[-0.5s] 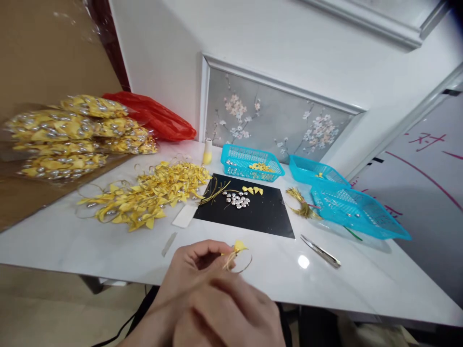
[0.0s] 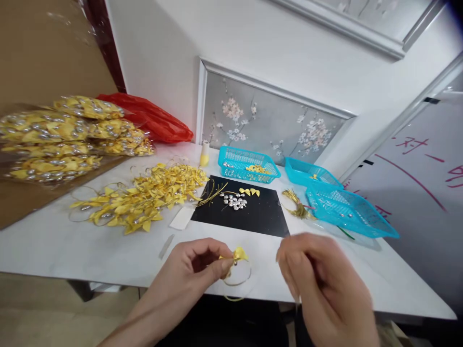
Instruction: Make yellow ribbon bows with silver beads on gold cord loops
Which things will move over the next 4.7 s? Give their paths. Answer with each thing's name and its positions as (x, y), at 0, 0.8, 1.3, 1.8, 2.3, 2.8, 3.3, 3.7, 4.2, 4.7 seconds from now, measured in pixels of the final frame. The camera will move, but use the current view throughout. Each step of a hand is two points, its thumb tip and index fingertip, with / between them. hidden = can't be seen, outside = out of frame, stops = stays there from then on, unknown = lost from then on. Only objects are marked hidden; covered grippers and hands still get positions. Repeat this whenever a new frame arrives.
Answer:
yellow ribbon bow with bead and gold loop: (235, 257) (243, 258) (244, 256) (240, 248) (238, 252) (240, 252) stops
left hand: (238, 259)/(235, 264) (234, 263)/(243, 259) (247, 252)/(243, 270) (242, 250)/(237, 260) (242, 250)/(237, 257) (244, 250)/(238, 256) (245, 253)/(238, 258) (244, 254)/(238, 263) (244, 253)/(239, 259) (247, 257)/(238, 262)
right hand: (284, 253)/(272, 257) (252, 252)/(253, 268) (253, 248)/(254, 264) (290, 271)/(274, 272) (255, 264)/(239, 256) (256, 266)/(241, 260) (258, 263)/(241, 259) (260, 258)/(243, 258) (258, 267)/(240, 257) (256, 260)/(240, 262)

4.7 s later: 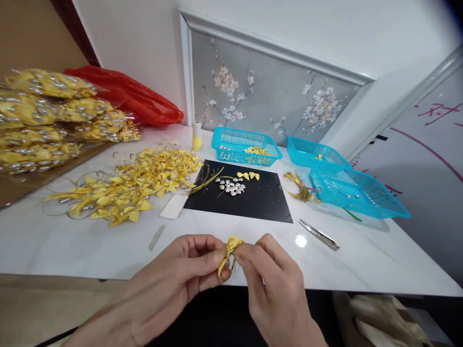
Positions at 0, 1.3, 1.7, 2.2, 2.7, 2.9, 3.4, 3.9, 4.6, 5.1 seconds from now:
yellow ribbon bow with bead and gold loop: (230, 250) (216, 243) (229, 249) (227, 249) (227, 252) (227, 255) (224, 255) (219, 244) (218, 250) (217, 253)
sewing needle with thread: hidden (275, 275) hidden hidden hidden hidden hidden (302, 219) hidden hidden
left hand: (236, 253)/(226, 259) (216, 241)/(215, 250) (214, 251)/(225, 260) (230, 248)/(230, 254) (225, 242)/(228, 235) (226, 244)/(231, 254) (227, 253)/(224, 252) (212, 251)/(221, 262) (221, 250)/(222, 263) (219, 243)/(213, 259)
right hand: (250, 253)/(231, 257) (273, 268)/(255, 268) (234, 246)/(237, 271) (234, 249)/(236, 276) (231, 244)/(243, 274) (231, 240)/(238, 271) (226, 243)/(228, 275) (329, 219)/(333, 205) (235, 251)/(212, 255) (238, 249)/(222, 259)

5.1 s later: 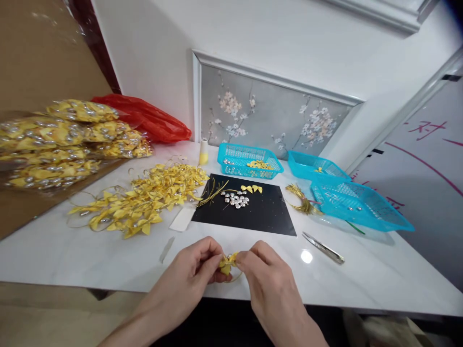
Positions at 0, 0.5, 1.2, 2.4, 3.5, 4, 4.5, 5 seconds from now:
yellow ribbon bow with bead and gold loop: (228, 263) (229, 262) (232, 262) (237, 267) (250, 255) (255, 261) stops
metal thread snips: (324, 249) (324, 249) (324, 249) (324, 249) (320, 241) (281, 272) (279, 271) (274, 268)
left hand: (230, 253)/(224, 268) (234, 251)/(225, 266) (237, 254)/(230, 268) (246, 260)/(232, 265) (255, 256)/(250, 251) (252, 264)/(254, 257) (256, 267)/(261, 263) (258, 267)/(262, 264)
right hand: (247, 259)/(232, 269) (245, 260)/(232, 272) (248, 259)/(232, 267) (274, 225)/(272, 237) (323, 244)/(318, 246) (290, 276)/(277, 260) (284, 276)/(271, 262) (278, 273)/(268, 275)

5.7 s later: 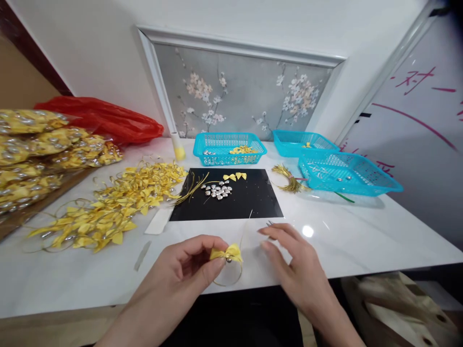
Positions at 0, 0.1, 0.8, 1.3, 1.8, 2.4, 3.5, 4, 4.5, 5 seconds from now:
yellow ribbon bow with bead and gold loop: (227, 255) (228, 254) (225, 259) (224, 261) (218, 262) (215, 265) (212, 255) (207, 256) (207, 260) (211, 270)
metal thread snips: (273, 227) (280, 248) stops
left hand: (228, 256)/(229, 253) (230, 256)/(230, 258) (228, 252)/(225, 263) (222, 259)/(227, 261) (218, 259)/(226, 267) (218, 262)/(224, 270) (200, 258)/(206, 257) (193, 257)/(205, 260) (195, 260)/(204, 257) (189, 270)/(204, 263)
right hand: (267, 240)/(259, 233) (250, 249)/(241, 247) (233, 252)/(236, 267) (256, 260)/(247, 256) (238, 261)/(224, 269) (238, 261)/(224, 267) (237, 255)/(236, 242) (232, 259)/(231, 241) (243, 255)/(237, 240) (224, 262)/(221, 273)

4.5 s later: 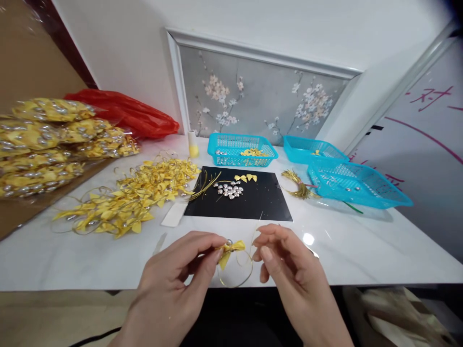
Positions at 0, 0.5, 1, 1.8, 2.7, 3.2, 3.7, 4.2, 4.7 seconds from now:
yellow ribbon bow with bead and gold loop: (231, 250) (235, 258) (230, 256) (227, 270) (222, 273) (224, 275) stops
metal thread snips: (310, 251) (310, 251) (310, 251) (282, 237) (232, 267) (236, 266) (240, 265) stops
left hand: (219, 249)/(228, 246) (216, 256)/(232, 251) (214, 258)/(228, 251) (216, 259)/(230, 273) (222, 275)/(225, 277) (229, 280)/(228, 275) (231, 283)/(229, 273) (231, 283)/(229, 273) (233, 285)/(230, 278)
right hand: (265, 248)/(258, 234) (246, 253)/(243, 263) (256, 248)/(244, 246) (287, 241)/(278, 245) (239, 262)/(234, 258) (238, 264)/(238, 262) (238, 261)/(242, 266) (240, 265)/(237, 265) (238, 264)/(240, 269)

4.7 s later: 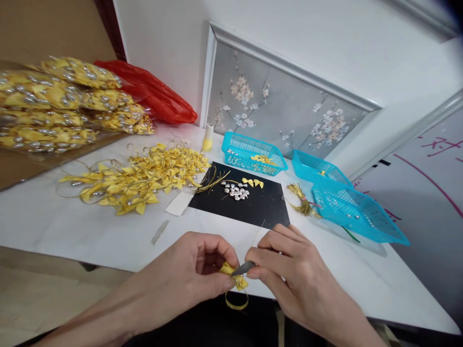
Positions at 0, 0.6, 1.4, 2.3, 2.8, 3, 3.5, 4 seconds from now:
yellow ribbon bow with bead and gold loop: (234, 276) (234, 253) (246, 256) (183, 254) (172, 266) (168, 265) (67, 145) hidden
metal thread snips: (247, 266) (306, 239) (309, 255) stops
left hand: (240, 285)/(237, 277) (237, 250)/(227, 249) (236, 254)/(252, 261) (173, 257)/(182, 257) (157, 259)/(171, 269) (151, 263)/(167, 275) (64, 144)/(67, 147) (107, 159)/(112, 156)
right hand: (248, 265)/(246, 270) (309, 242)/(303, 236) (254, 256)/(252, 261) (210, 251)/(203, 231) (180, 254)/(177, 272) (170, 254)/(175, 272) (187, 263)/(185, 237) (216, 266)/(205, 241)

